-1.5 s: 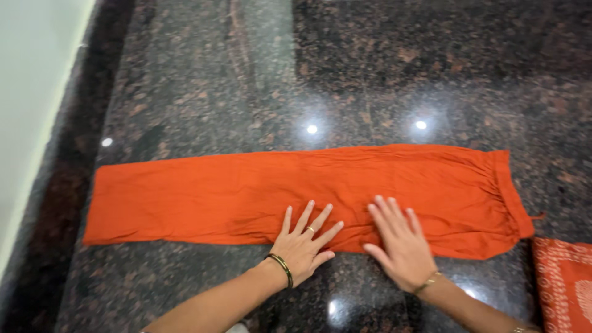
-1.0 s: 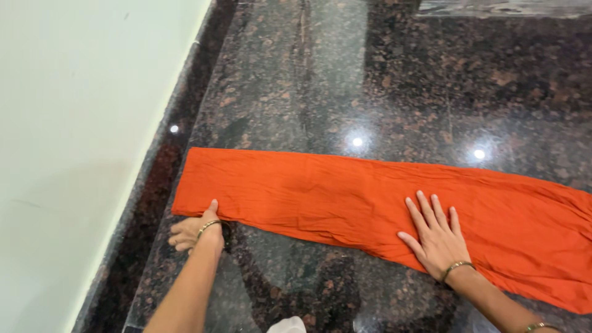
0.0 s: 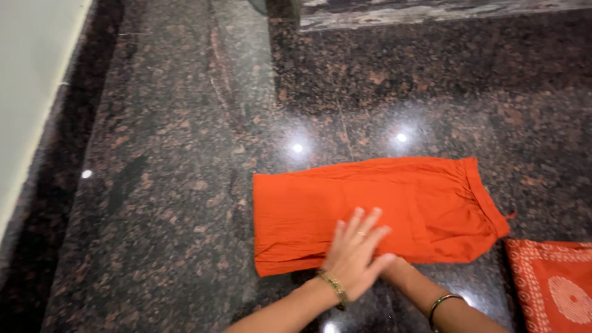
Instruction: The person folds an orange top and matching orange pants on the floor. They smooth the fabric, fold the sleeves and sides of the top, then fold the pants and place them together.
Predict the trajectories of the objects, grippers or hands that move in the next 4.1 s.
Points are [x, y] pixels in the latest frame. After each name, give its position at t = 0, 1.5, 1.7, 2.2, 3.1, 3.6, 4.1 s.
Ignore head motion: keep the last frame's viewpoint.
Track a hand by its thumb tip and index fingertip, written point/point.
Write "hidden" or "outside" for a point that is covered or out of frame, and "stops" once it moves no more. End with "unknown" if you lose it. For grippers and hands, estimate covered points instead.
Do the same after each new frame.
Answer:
plain orange pants: [375, 209] [372, 205] [371, 206] [369, 205] [369, 205] [327, 236] [348, 221]
left hand: [389, 256]/[384, 227] [346, 277]/[345, 250] [346, 276]/[347, 248] [309, 273]/[308, 248] [249, 243]/[215, 232] [232, 244]/[229, 226] [387, 239]/[378, 208]
right hand: [344, 245]/[343, 222] [449, 220]/[454, 182] [453, 222]/[457, 184] [375, 223]/[386, 191] [336, 252]/[340, 213] [286, 255]/[294, 216] [404, 207]/[376, 205]

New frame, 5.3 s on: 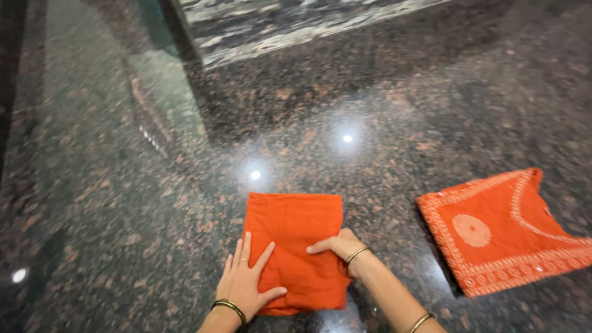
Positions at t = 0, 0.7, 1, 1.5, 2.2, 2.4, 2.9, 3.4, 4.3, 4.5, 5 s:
plain orange pants: [294, 250] [336, 214] [518, 180] outside [493, 203] stops
orange top with white embroidery: [500, 233] [500, 233] [500, 233] [499, 220] [355, 224] [354, 233] [345, 232] [340, 236] [201, 278] [200, 286] [208, 263]
left hand: [284, 290]/[271, 241] [313, 203]/[305, 163] [389, 216]/[376, 195] [472, 271]/[479, 238] [336, 284]/[337, 245] [367, 268]/[356, 227] [419, 258]/[403, 215] [408, 268]/[405, 225] [91, 310]/[116, 268] outside [210, 261]/[190, 245]
right hand: [312, 247]/[316, 236] [405, 211]/[390, 206] [586, 207]/[573, 189] outside [518, 221]/[529, 215] [421, 238]/[428, 243] [420, 222]/[418, 219] [380, 177]/[382, 168] [135, 156]/[137, 160] [66, 225]/[72, 224] [287, 203]/[288, 192]

